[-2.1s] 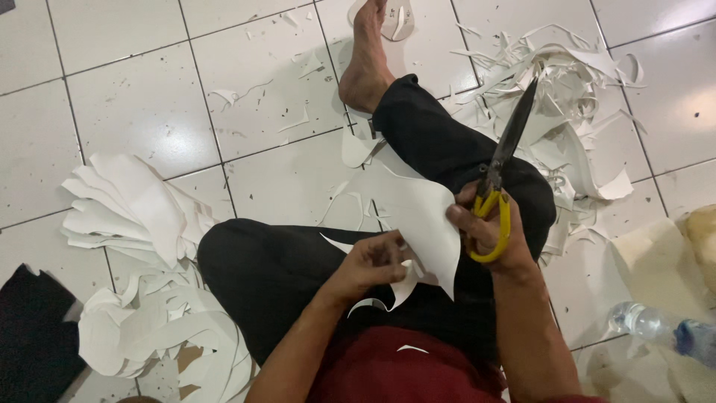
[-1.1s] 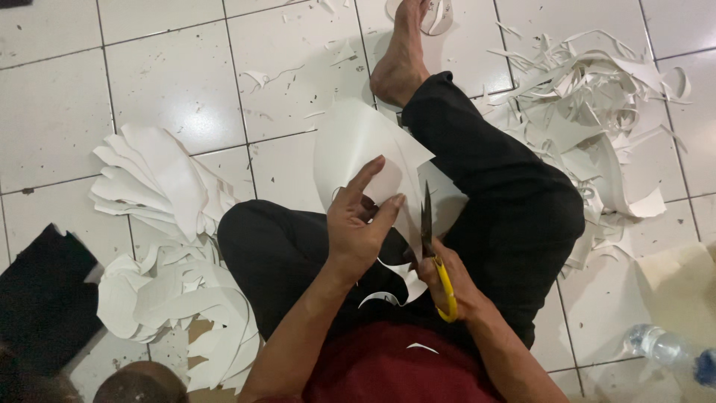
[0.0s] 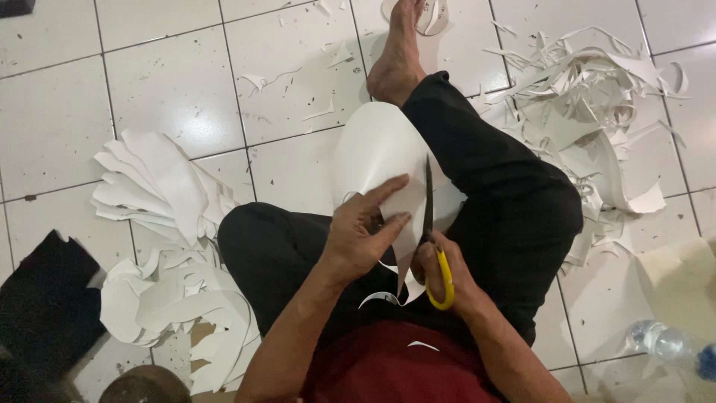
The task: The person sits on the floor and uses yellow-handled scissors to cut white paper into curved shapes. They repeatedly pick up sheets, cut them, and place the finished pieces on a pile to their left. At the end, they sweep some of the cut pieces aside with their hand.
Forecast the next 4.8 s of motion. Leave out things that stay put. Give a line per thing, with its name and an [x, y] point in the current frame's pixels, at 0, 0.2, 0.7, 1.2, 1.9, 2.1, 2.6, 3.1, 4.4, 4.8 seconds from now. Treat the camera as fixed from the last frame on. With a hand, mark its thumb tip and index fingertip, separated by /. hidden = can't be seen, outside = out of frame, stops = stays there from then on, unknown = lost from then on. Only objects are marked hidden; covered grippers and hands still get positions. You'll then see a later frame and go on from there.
yellow-handled scissors: [431, 238] [438, 230] [482, 202] [430, 247] [423, 250] [428, 241] [468, 204] [471, 197] [415, 243] [418, 246]
white paper sheet: [383, 166] [395, 174] [412, 191] [365, 180] [379, 196] [389, 195] [413, 220] [419, 200] [370, 174] [367, 173]
left hand: [409, 216]/[406, 173] [418, 225]/[422, 189] [394, 252]/[425, 240] [374, 192]/[359, 158] [390, 214]/[394, 186] [399, 221]/[409, 196] [401, 255]/[412, 253] [409, 224]/[414, 190] [387, 195]/[371, 162] [385, 197]/[372, 161]
right hand: [420, 242]/[413, 263] [431, 232]/[421, 251] [442, 204]/[443, 202] [414, 262]/[406, 255] [414, 257]/[408, 265] [421, 248]/[410, 258] [423, 214]/[435, 237] [414, 196]/[415, 225] [409, 256]/[403, 268] [412, 256]/[411, 268]

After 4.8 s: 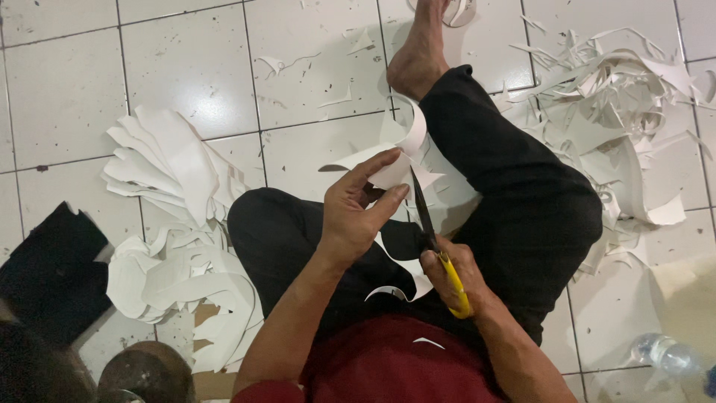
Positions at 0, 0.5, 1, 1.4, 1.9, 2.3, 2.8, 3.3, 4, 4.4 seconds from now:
yellow-handled scissors: [432, 242] [431, 237] [435, 237] [437, 242] [430, 253] [430, 250] [430, 250] [431, 247] [437, 258] [442, 253]
white paper sheet: [389, 163] [382, 156] [378, 146] [378, 153] [375, 164] [390, 153] [390, 154] [410, 175] [406, 191] [411, 198]
left hand: [406, 190]/[395, 151] [413, 197]/[396, 148] [409, 202]/[395, 150] [405, 206]/[397, 153] [388, 190]/[378, 137] [406, 210]/[401, 154] [396, 200]/[396, 159] [408, 213]/[404, 152] [397, 199]/[396, 138] [404, 208]/[415, 152]
right hand: [425, 251]/[424, 264] [423, 255]/[412, 254] [427, 252]/[421, 263] [431, 252]/[427, 266] [425, 269]/[426, 281] [424, 264]/[417, 267] [429, 264]/[428, 276] [424, 262]/[412, 264] [421, 283]/[421, 276] [447, 302]/[413, 263]

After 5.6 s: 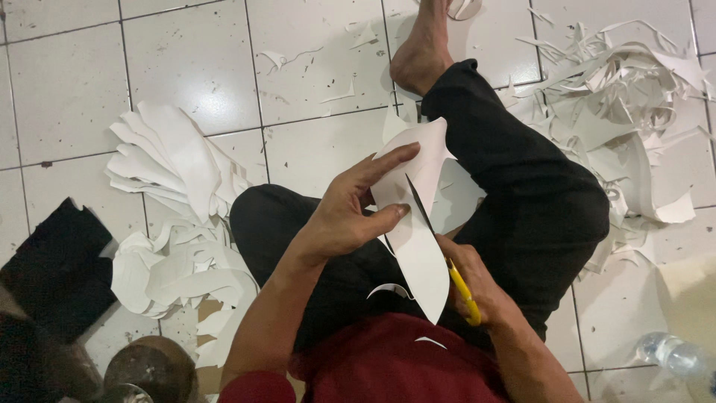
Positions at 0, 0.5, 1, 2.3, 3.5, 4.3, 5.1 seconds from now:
yellow-handled scissors: [442, 249] [446, 247] [429, 213] [442, 249] stops
white paper sheet: [409, 201] [415, 213] [419, 213] [420, 202] [407, 190] [415, 181] [402, 174]
left hand: [399, 214]/[413, 154] [405, 204]/[427, 153] [409, 208]/[420, 150] [400, 203]/[428, 150] [397, 196]/[403, 149] [407, 206]/[408, 153] [397, 192]/[396, 139]
right hand: [442, 289]/[426, 269] [438, 293]/[416, 273] [469, 316]/[426, 327] [428, 264]/[433, 291] [434, 265]/[430, 280] [428, 260]/[430, 287] [427, 256]/[426, 276]

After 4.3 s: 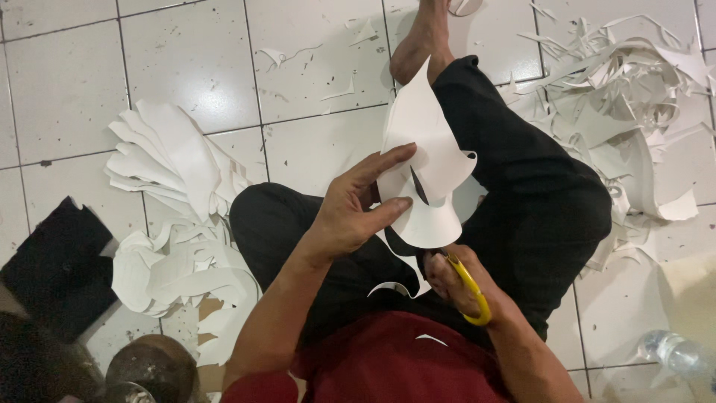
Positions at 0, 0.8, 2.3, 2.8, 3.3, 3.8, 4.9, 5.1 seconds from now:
yellow-handled scissors: [442, 251] [440, 247] [438, 244] [442, 228] [436, 230] [444, 225] [441, 227] [437, 227]
white paper sheet: [416, 179] [403, 172] [397, 177] [409, 189] [405, 194] [413, 188] [396, 204] [395, 205]
left hand: [408, 205]/[409, 151] [397, 191]/[396, 137] [400, 184]/[388, 135] [418, 202]/[409, 151] [412, 191]/[406, 153] [421, 203]/[420, 168] [400, 198]/[402, 168] [403, 196]/[406, 166]
right hand: [429, 259]/[431, 285] [428, 254]/[427, 274] [419, 253]/[411, 252] [441, 252]/[428, 249] [425, 254]/[419, 252] [429, 235]/[424, 246] [436, 244]/[438, 257] [432, 248]/[433, 257]

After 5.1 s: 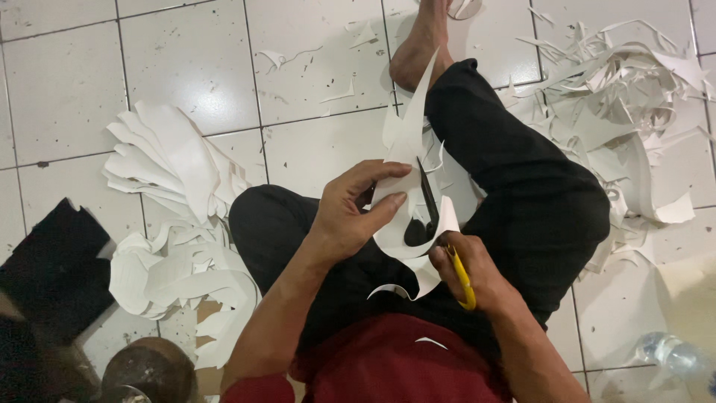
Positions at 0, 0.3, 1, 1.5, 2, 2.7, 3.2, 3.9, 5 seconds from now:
yellow-handled scissors: [439, 229] [443, 225] [444, 227] [438, 229] [440, 229] [398, 284] [479, 214] [488, 214] [541, 237]
white paper sheet: [397, 207] [404, 208] [401, 210] [394, 211] [397, 217] [304, 250] [301, 274] [207, 258] hidden
curved white paper scrap: [425, 273] [425, 273] [425, 273] [425, 273] [425, 273] [425, 273] [425, 273] [425, 273] [441, 262]
left hand: [405, 198]/[409, 168] [415, 209]/[425, 181] [405, 216]/[421, 189] [399, 218]/[413, 191] [402, 225]/[420, 197] [286, 216]/[272, 191] [354, 299]/[332, 245] [185, 277]/[191, 256] [441, 301]/[450, 280]
right hand: [433, 250]/[434, 260] [432, 245]/[430, 250] [436, 239]/[447, 254] [427, 244]/[431, 257] [431, 242]/[436, 257] [396, 307]/[412, 302] [474, 224]/[465, 240] [484, 215]/[470, 236] [542, 241]/[504, 255]

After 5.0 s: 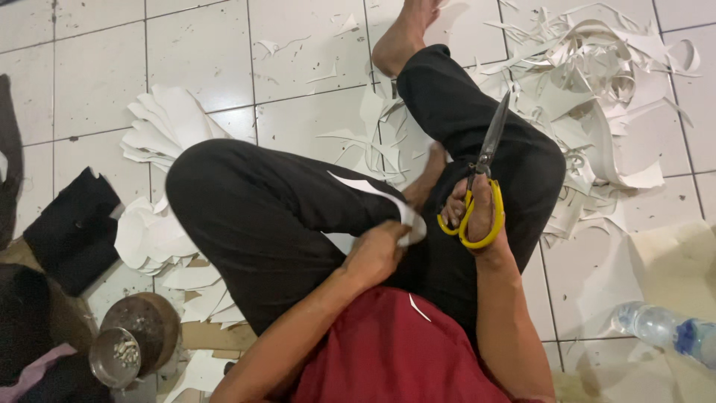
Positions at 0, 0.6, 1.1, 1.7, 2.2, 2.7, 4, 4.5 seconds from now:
yellow-handled scissors: [481, 174] [494, 173] [476, 173] [473, 201] [507, 224] [388, 222] [260, 183] [274, 158]
curved white paper scrap: [407, 219] [415, 145] [415, 145] hidden hidden hidden hidden hidden
heap of white paper trimmings: [582, 95] [582, 95] [582, 95] [582, 95] [582, 95] [582, 95] [551, 97] [556, 89]
left hand: [401, 249]/[410, 230] [369, 194]/[357, 156] [392, 275]/[385, 263] [380, 275]/[379, 264] [402, 281]/[383, 280] [353, 213]/[375, 203] [256, 139]/[269, 155] [273, 158]/[291, 165]
right hand: [480, 176]/[451, 195] [498, 173]/[467, 191] [479, 176]/[448, 195] [473, 211]/[444, 227] [507, 234]/[479, 246] [376, 243]/[394, 239] [471, 143]/[464, 146] [522, 116]/[579, 83]

